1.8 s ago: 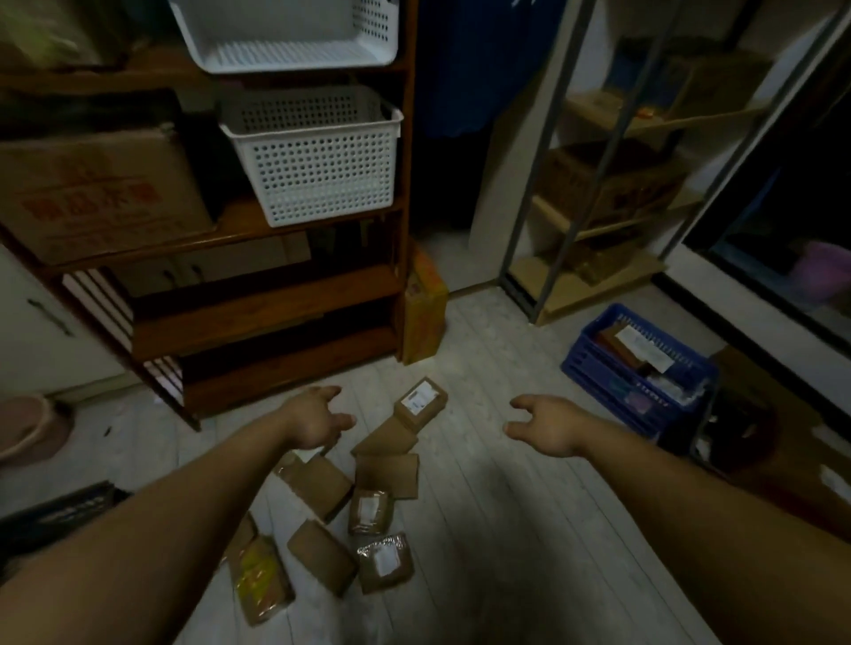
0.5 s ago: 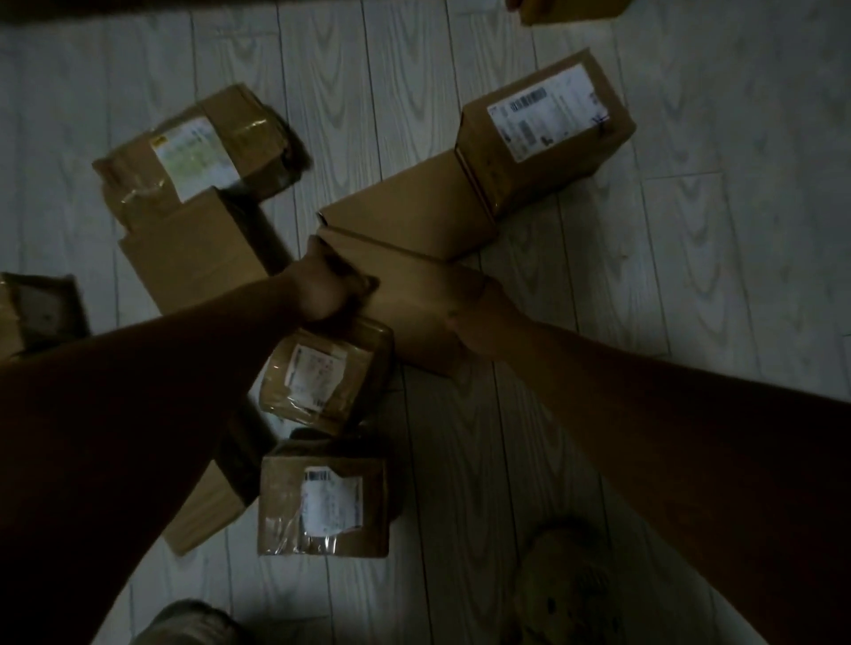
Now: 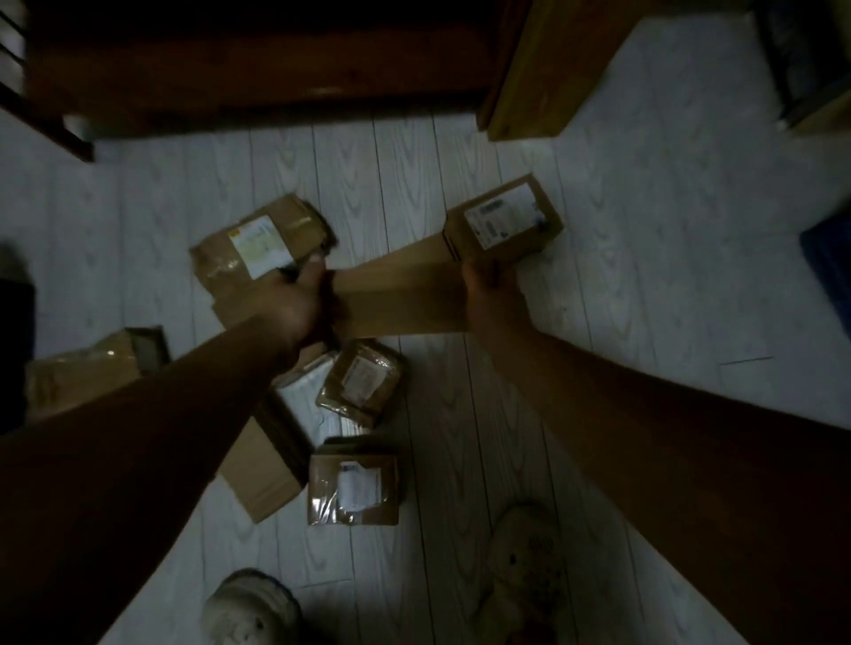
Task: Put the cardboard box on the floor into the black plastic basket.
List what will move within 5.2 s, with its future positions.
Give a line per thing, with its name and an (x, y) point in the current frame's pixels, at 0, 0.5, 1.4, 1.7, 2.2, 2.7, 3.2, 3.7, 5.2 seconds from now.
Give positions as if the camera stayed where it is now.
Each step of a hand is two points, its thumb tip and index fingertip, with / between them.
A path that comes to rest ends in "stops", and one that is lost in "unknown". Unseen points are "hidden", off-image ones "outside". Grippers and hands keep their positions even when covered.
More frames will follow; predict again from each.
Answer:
flat cardboard box with red-stamped label: (396, 301) hidden hidden hidden hidden hidden outside outside outside

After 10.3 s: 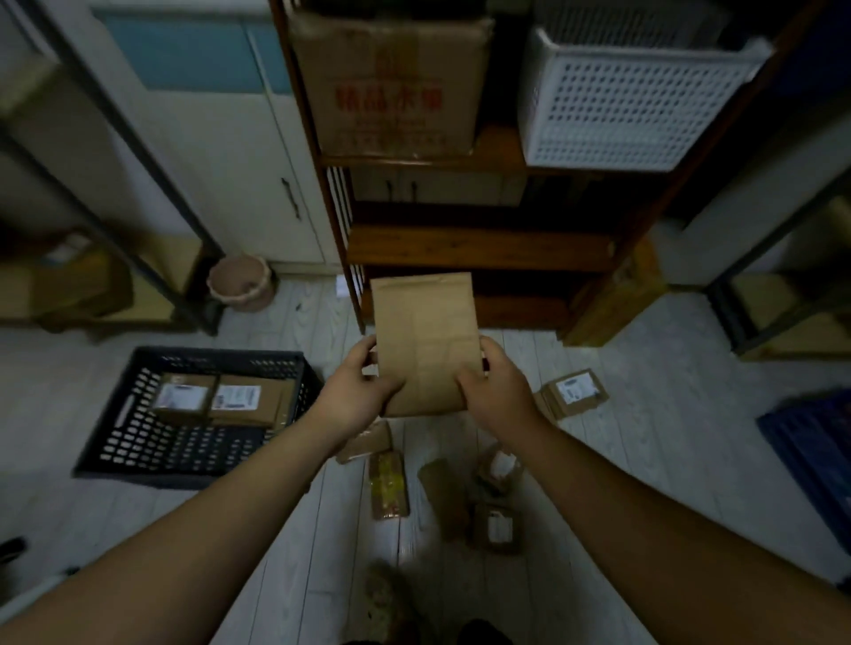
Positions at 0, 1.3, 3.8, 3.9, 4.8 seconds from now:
plain brown cardboard box: (425, 342) outside (183, 447) (170, 441) (174, 444)
left hand: (399, 370)/(383, 331) outside (150, 451)/(155, 436) (130, 443)/(138, 424) outside
right hand: (459, 361)/(460, 333) outside (148, 449)/(184, 432) (140, 439)/(164, 432) outside/(60, 421)

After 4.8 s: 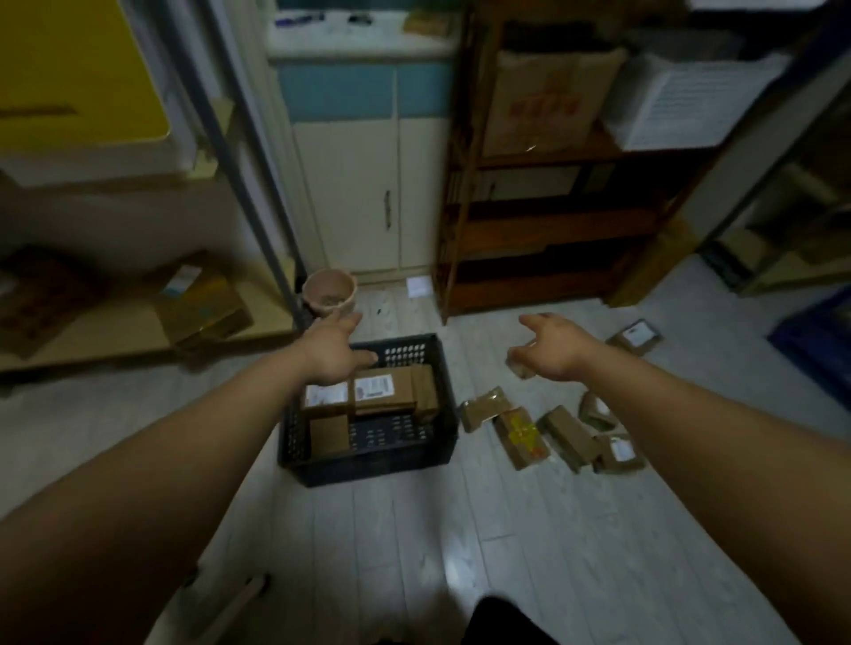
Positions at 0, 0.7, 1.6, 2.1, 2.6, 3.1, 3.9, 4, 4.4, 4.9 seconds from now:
cardboard box with white label and blue scribble: (636, 338) (636, 338) (636, 338) (636, 338) (635, 336) (627, 341) (687, 255) (695, 242) (711, 211) (607, 241)
left hand: (381, 356)/(359, 308) (844, 351)/(806, 295) (774, 242)/(739, 226) (727, 277)/(693, 272) (650, 332)/(628, 328) (647, 336)/(633, 334) (735, 235)/(709, 218) (750, 225)/(719, 210) (799, 192)/(754, 161) (708, 258)/(670, 217)
right hand: (506, 345)/(521, 309) outside outside (783, 273)/(771, 267) (668, 325)/(661, 324) (654, 338)/(658, 328) (765, 239)/(754, 229) (780, 230)/(769, 215) (841, 185)/(821, 155) (728, 233)/(742, 169)

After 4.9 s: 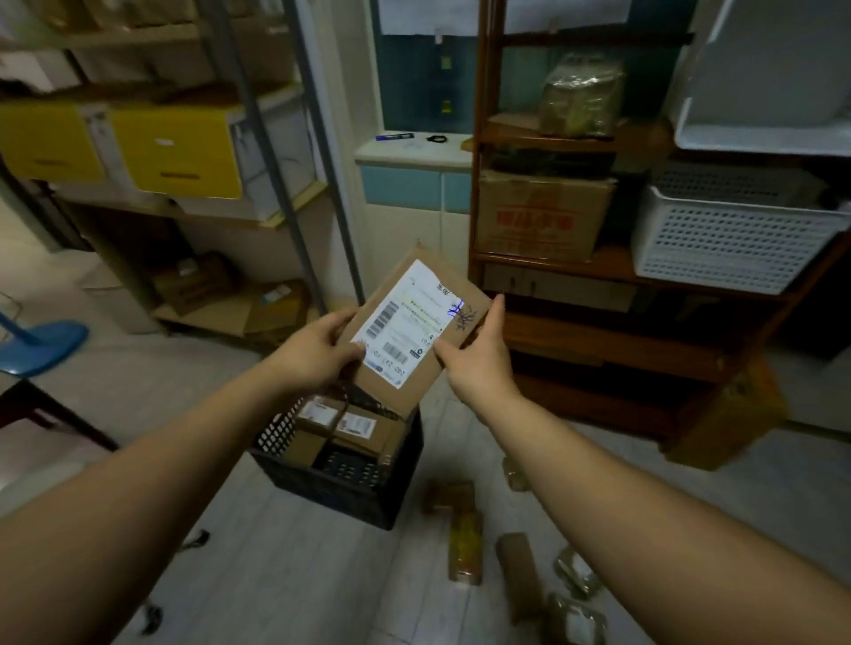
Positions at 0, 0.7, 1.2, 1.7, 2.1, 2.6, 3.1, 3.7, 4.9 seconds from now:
cardboard box with white label and blue scribble: (411, 328) (284, 304) (297, 344) (322, 422) (324, 453) (330, 449) (329, 464) stops
left hand: (367, 347)/(366, 307) (254, 296)/(255, 279) (273, 330)/(286, 319) (306, 404)/(311, 401) (318, 428)/(321, 430) (317, 444)/(326, 433) (315, 468)/(328, 444) (314, 471)/(329, 452) (278, 359)/(298, 326)
right hand: (437, 340)/(501, 292) (292, 304)/(311, 264) (291, 337)/(311, 313) (324, 409)/(333, 398) (333, 436)/(333, 437) (332, 442)/(340, 433) (320, 466)/(339, 448) (330, 467)/(346, 454) (352, 383)/(388, 374)

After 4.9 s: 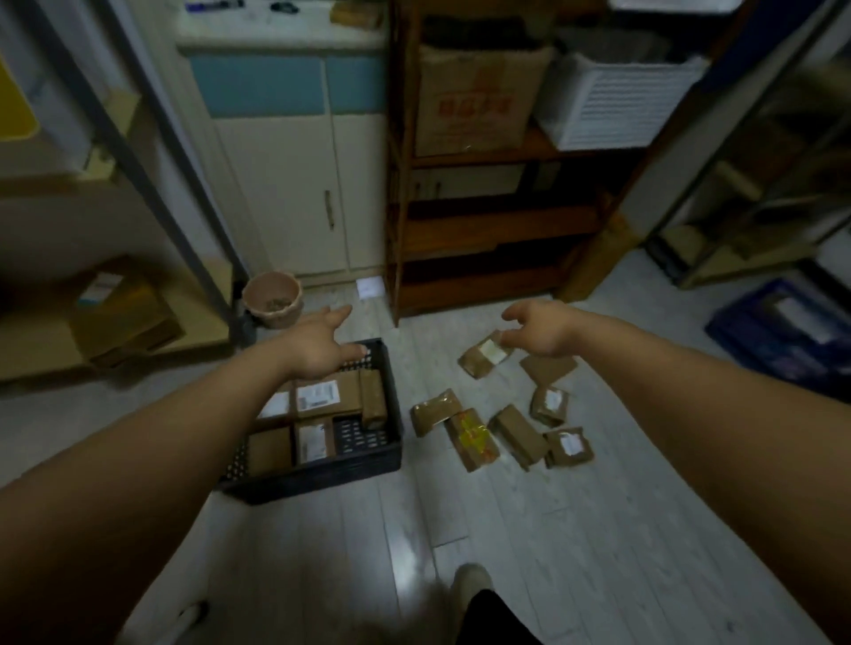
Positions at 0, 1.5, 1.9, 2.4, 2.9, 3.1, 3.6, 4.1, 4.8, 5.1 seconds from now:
long narrow plain cardboard box: (519, 436) (519, 436) (519, 436) (519, 436) (518, 429) (519, 406) (543, 321) (532, 270) (363, 315) (337, 327)
left hand: (367, 346)/(347, 298) (614, 327)/(578, 297) (579, 375)/(545, 363) (528, 423)/(511, 421) (521, 433)/(511, 428) (522, 411)/(510, 404) (564, 325)/(526, 318) (542, 290)/(507, 262) (355, 306)/(336, 292) (325, 317)/(314, 310)
right hand: (494, 331)/(504, 308) (684, 312)/(677, 285) (611, 346)/(597, 321) (545, 410)/(538, 396) (534, 430)/(524, 420) (534, 400)/(524, 394) (565, 311)/(549, 302) (564, 308)/(549, 231) (376, 356)/(375, 286) (342, 345)/(343, 307)

